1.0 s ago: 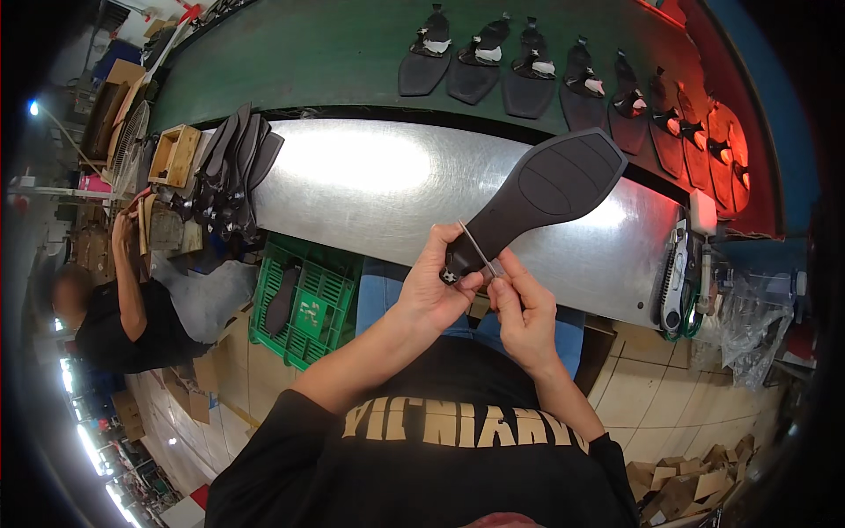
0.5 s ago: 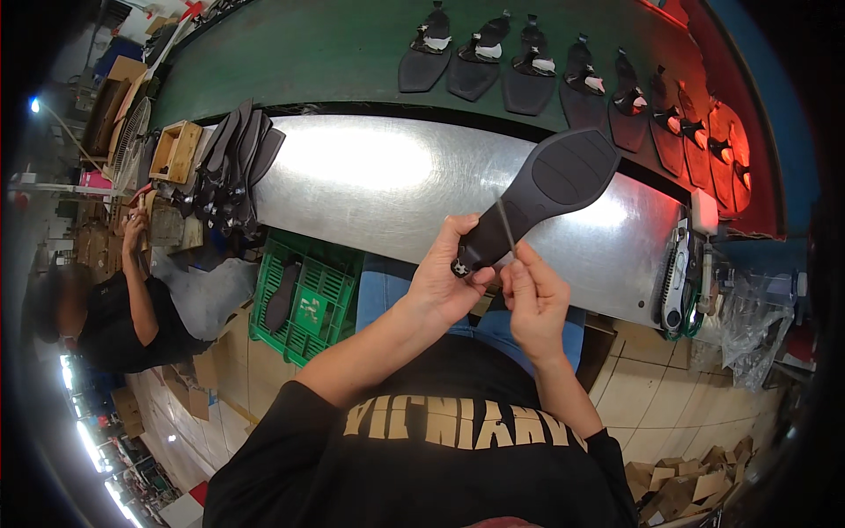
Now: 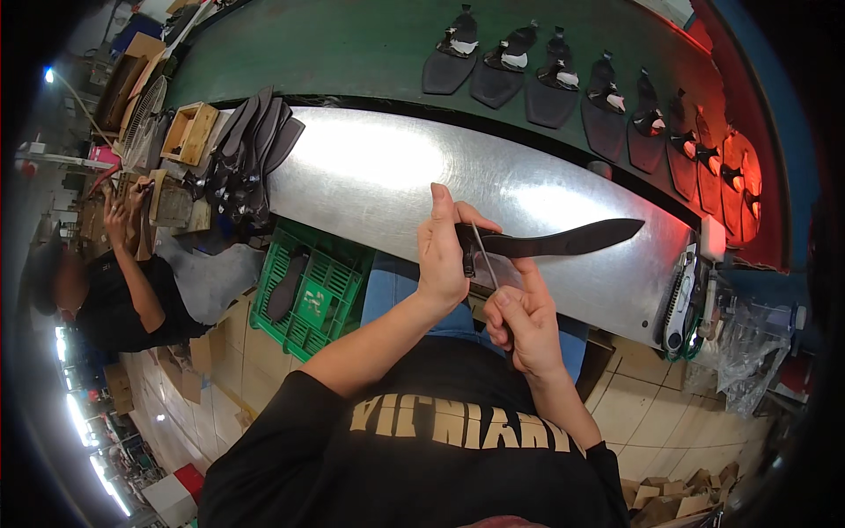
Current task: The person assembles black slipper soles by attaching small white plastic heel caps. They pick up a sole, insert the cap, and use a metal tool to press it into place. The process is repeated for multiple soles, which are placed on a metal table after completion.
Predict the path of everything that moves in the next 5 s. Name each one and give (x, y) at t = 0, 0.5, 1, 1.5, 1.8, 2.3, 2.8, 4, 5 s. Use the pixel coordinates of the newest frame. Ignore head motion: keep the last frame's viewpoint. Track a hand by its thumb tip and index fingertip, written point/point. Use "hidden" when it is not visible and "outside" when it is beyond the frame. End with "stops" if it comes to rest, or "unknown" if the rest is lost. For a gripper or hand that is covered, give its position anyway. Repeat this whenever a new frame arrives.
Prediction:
black heeled slipper sole: (548, 243) (527, 249) (459, 135) (446, 149) (450, 144) (478, 172) (444, 174) hidden hidden
thin metal tool: (490, 268) (488, 263) (487, 258) (470, 263) (432, 314) (517, 253) (516, 254) (659, 236) (663, 265)
black heeled slipper sole with white patch: (450, 58) (450, 58) (450, 58) (450, 58) (450, 58) (450, 58) (450, 58) (450, 58) (462, 110)
left hand: (429, 187)/(491, 236) (382, 196)/(479, 234) (433, 177)/(460, 216) (413, 184)/(468, 226) (411, 173)/(474, 203) (484, 218)/(501, 195) (504, 265)/(498, 199) (330, 69)/(326, 64) (455, 85)/(454, 61)
right hand: (501, 292)/(503, 251) (502, 291)/(501, 280) (505, 286)/(503, 280) (490, 289)/(494, 289) (473, 316)/(471, 313) (525, 266)/(515, 228) (522, 266)/(511, 234) (657, 262)/(666, 233) (600, 261)/(596, 232)

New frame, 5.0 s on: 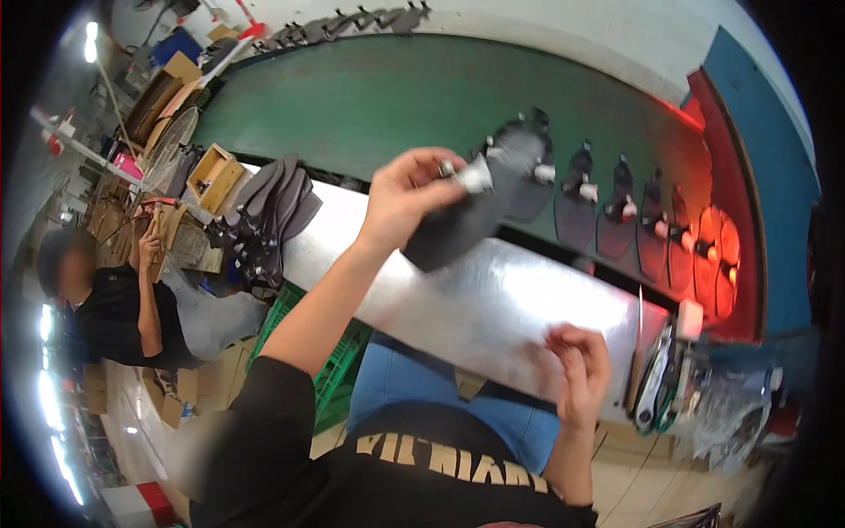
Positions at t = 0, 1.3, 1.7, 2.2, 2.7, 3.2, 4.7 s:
black heeled slipper sole with white patch: (459, 215) (479, 375) (480, 377) (483, 380) (489, 393) (498, 399) (495, 388)
left hand: (455, 193)/(456, 169) (441, 364)/(454, 337) (439, 366)/(454, 339) (439, 371)/(455, 343) (433, 381)/(451, 360) (429, 381)/(456, 368) (446, 365)/(471, 344)
right hand: (569, 354)/(568, 328) (481, 402)/(488, 369) (481, 402)/(487, 369) (485, 399)/(485, 367) (481, 404)/(480, 373) (477, 403)/(478, 373) (465, 400)/(471, 385)

